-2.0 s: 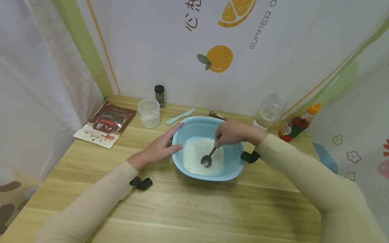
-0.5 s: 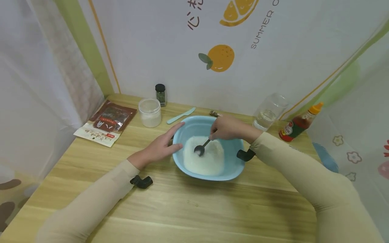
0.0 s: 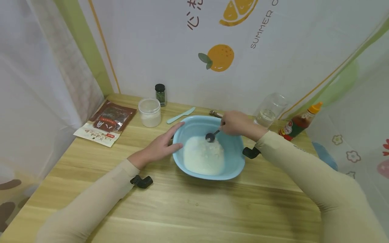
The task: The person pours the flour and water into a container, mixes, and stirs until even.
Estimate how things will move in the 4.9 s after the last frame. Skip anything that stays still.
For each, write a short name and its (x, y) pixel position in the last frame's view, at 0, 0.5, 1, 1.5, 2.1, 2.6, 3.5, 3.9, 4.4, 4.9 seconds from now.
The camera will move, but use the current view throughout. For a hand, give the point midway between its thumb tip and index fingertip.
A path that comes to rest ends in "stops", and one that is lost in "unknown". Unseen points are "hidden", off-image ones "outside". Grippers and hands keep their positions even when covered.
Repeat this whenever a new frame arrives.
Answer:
dark metal spoon: (215, 134) (220, 135) (225, 141) (224, 144) (224, 140) (223, 140) (225, 146) (227, 156) (225, 153) (223, 158)
right hand: (222, 131) (226, 130) (232, 138) (231, 144) (230, 141) (230, 138) (232, 141) (232, 147) (229, 144) (228, 149)

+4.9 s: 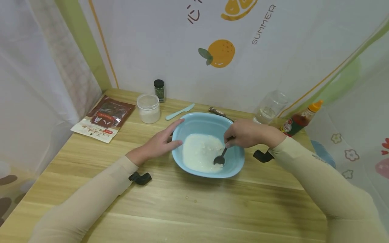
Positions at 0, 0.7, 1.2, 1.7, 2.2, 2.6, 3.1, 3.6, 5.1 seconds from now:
dark metal spoon: (222, 155) (215, 159) (216, 150) (219, 147) (224, 142) (225, 145) (224, 149) hidden (219, 154)
right hand: (227, 147) (223, 148) (224, 143) (226, 139) (229, 139) (229, 142) (227, 143) unknown

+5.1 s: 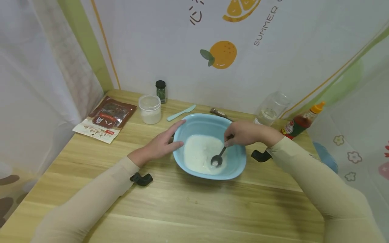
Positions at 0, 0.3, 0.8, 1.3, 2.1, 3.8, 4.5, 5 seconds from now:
dark metal spoon: (221, 155) (215, 147) (219, 149) (220, 155) (218, 158) (212, 148) (214, 141) (227, 142)
right hand: (223, 146) (221, 143) (223, 141) (226, 143) (222, 147) (218, 140) (222, 135) (232, 140)

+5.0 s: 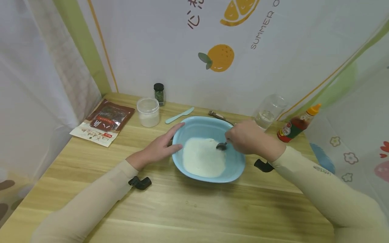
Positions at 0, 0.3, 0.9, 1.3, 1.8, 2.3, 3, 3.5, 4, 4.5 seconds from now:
dark metal spoon: (225, 144) (221, 138) (227, 143) (225, 141) (225, 157) (227, 156) (227, 161) (228, 151) (222, 167) (222, 165)
right hand: (230, 142) (227, 140) (234, 143) (232, 141) (232, 152) (234, 156) (234, 159) (235, 148) (230, 165) (230, 159)

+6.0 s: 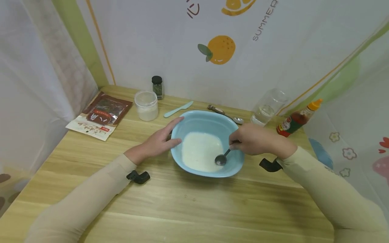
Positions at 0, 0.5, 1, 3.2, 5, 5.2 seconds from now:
dark metal spoon: (225, 155) (227, 146) (221, 134) (204, 152) hidden (199, 134)
right hand: (232, 150) (232, 143) (229, 136) (211, 143) unknown

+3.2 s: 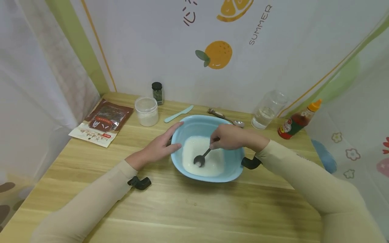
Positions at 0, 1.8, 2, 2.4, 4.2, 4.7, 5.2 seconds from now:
dark metal spoon: (204, 155) hidden (198, 137) (196, 146) (212, 137) (213, 143) (212, 140)

